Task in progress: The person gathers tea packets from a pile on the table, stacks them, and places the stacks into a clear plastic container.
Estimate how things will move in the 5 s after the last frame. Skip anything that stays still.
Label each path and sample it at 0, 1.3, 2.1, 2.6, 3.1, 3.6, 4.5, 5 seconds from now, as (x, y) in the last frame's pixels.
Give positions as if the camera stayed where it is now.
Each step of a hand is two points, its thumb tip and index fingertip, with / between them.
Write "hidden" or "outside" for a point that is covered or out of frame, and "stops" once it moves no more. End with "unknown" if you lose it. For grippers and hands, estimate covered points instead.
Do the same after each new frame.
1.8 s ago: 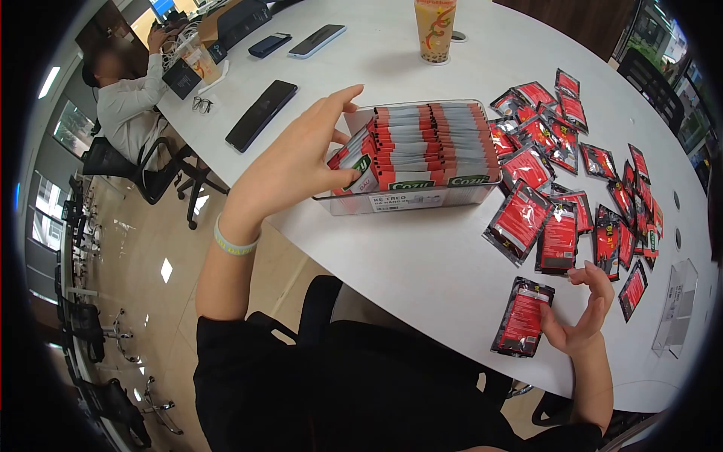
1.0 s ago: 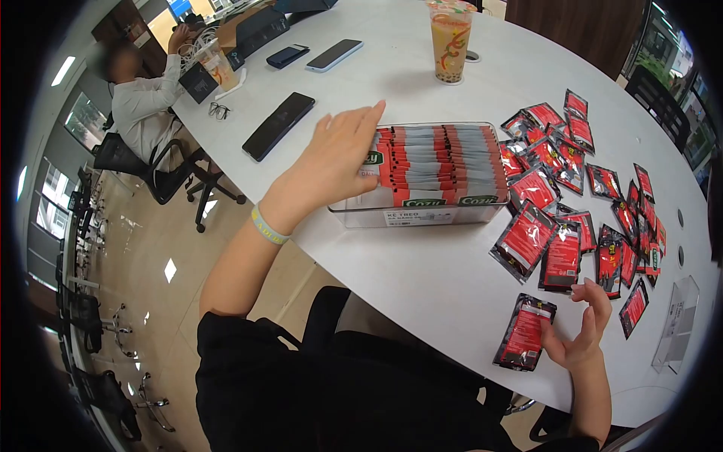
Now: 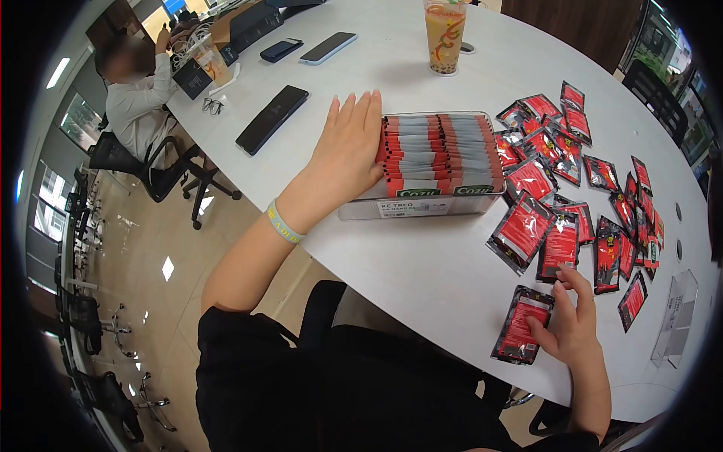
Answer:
row of red and white Cozy tea packets: hidden (371, 143) hidden hidden (356, 144) stops
small stack of red and black sachets: (522, 324) (522, 324) (522, 324) (526, 308) (562, 276) (584, 257) stops
left hand: (378, 163)/(376, 97) (353, 179)/(366, 100) (360, 164)/(377, 100) (364, 163)/(377, 102) (344, 149)/(339, 76) (531, 301)/(565, 278) (529, 296)/(546, 268) (520, 310)/(541, 283)
right hand: (533, 319)/(552, 284) (532, 319)/(550, 283) (525, 327)/(544, 290) (515, 344)/(529, 304) (553, 310)/(555, 275) (580, 287)/(583, 246) (584, 125)/(585, 120) (578, 122)/(587, 129)

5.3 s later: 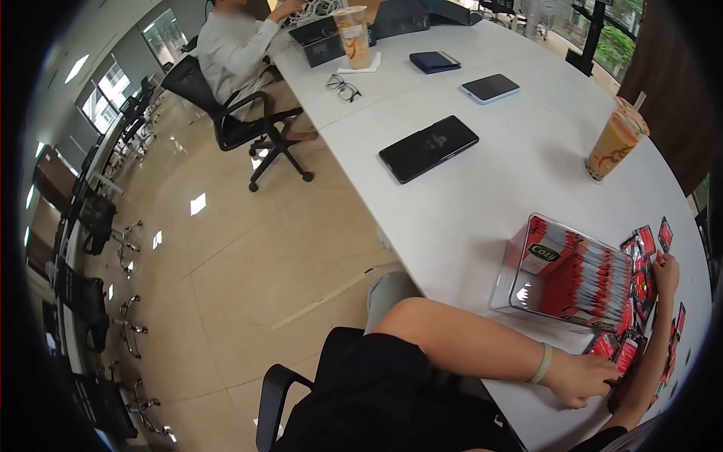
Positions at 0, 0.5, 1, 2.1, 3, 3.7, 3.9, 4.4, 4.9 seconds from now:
stack of red and white Cozy tea packets: hidden hidden (581, 419) (614, 370) (587, 386) (603, 378) (598, 376) (600, 374) (603, 370)
left hand: (580, 405)/(597, 392) (597, 401)/(613, 392) (615, 395)/(595, 424) (621, 374)/(622, 362) (599, 386)/(598, 384) (626, 353)/(620, 370) (624, 354)/(617, 369) (628, 360)/(618, 368) (631, 350)/(616, 371)
right hand: (657, 257)/(662, 260) (668, 347)/(669, 338) (604, 401)/(604, 398) (652, 387)/(656, 388) (660, 376)/(667, 369) (652, 377)/(662, 370) (652, 378)/(657, 379) (646, 384)/(653, 381) (659, 383)/(662, 381)

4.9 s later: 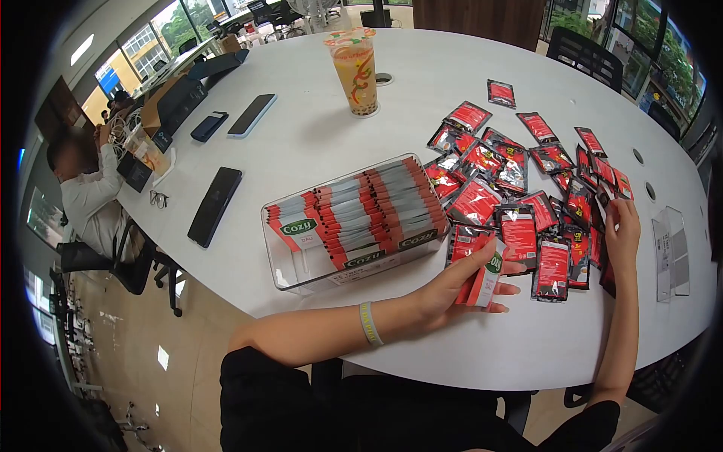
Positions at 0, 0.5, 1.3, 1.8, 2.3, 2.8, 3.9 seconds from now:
stack of red and white Cozy tea packets: (480, 273) (496, 291) (478, 287) (477, 287) (475, 287) (479, 285) (485, 292)
red and white Cozy tea packet: (609, 200) (508, 285) hidden hidden hidden hidden hidden
left hand: (490, 234)/(514, 257) (510, 296)/(507, 257) (488, 283)/(510, 269) (482, 248)/(508, 251) (481, 250)/(505, 252) (487, 255)/(508, 252) (500, 273)/(519, 264)
right hand: (612, 211)/(614, 207) (515, 305)/(538, 252) (611, 213)/(619, 194) (603, 218)/(613, 214) (610, 198)/(615, 192) (606, 197)/(607, 193) (605, 194)/(607, 186)

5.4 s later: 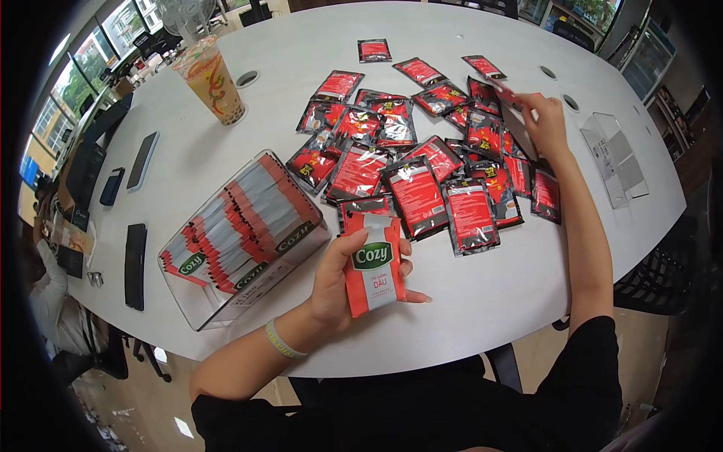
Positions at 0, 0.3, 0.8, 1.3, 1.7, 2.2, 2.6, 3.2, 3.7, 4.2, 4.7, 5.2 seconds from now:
stack of red and white Cozy tea packets: (374, 266) (379, 263) (395, 293) (393, 278) (377, 245) (381, 250) (382, 264) (400, 252) (411, 265) stops
red and white Cozy tea packet: (505, 93) (494, 116) (398, 275) hidden hidden hidden hidden hidden hidden hidden hidden hidden
red and white Cozy tea packet: (538, 102) (538, 102) (538, 102) (541, 104) (521, 105) (450, 221) (397, 263) hidden hidden hidden hidden hidden
left hand: (359, 229)/(402, 218) (362, 222)/(389, 201) (367, 221)/(428, 238) (406, 274)/(407, 220) (396, 251)/(408, 224) (388, 243)/(417, 235) (401, 269)/(426, 258) (417, 290)/(430, 261) (426, 296)/(434, 251) (423, 304)/(437, 251) (424, 301)/(434, 257) (425, 301)/(432, 261)
right hand: (524, 104)/(518, 96) (521, 83)/(513, 78) (392, 237)/(387, 225) (535, 111)/(551, 97) (526, 118)/(529, 109) (461, 183)/(441, 181) (404, 270)/(390, 212) (407, 298)/(427, 201) (396, 287)/(423, 223) (401, 285)/(431, 226) (400, 288)/(421, 225) (401, 287)/(416, 225)

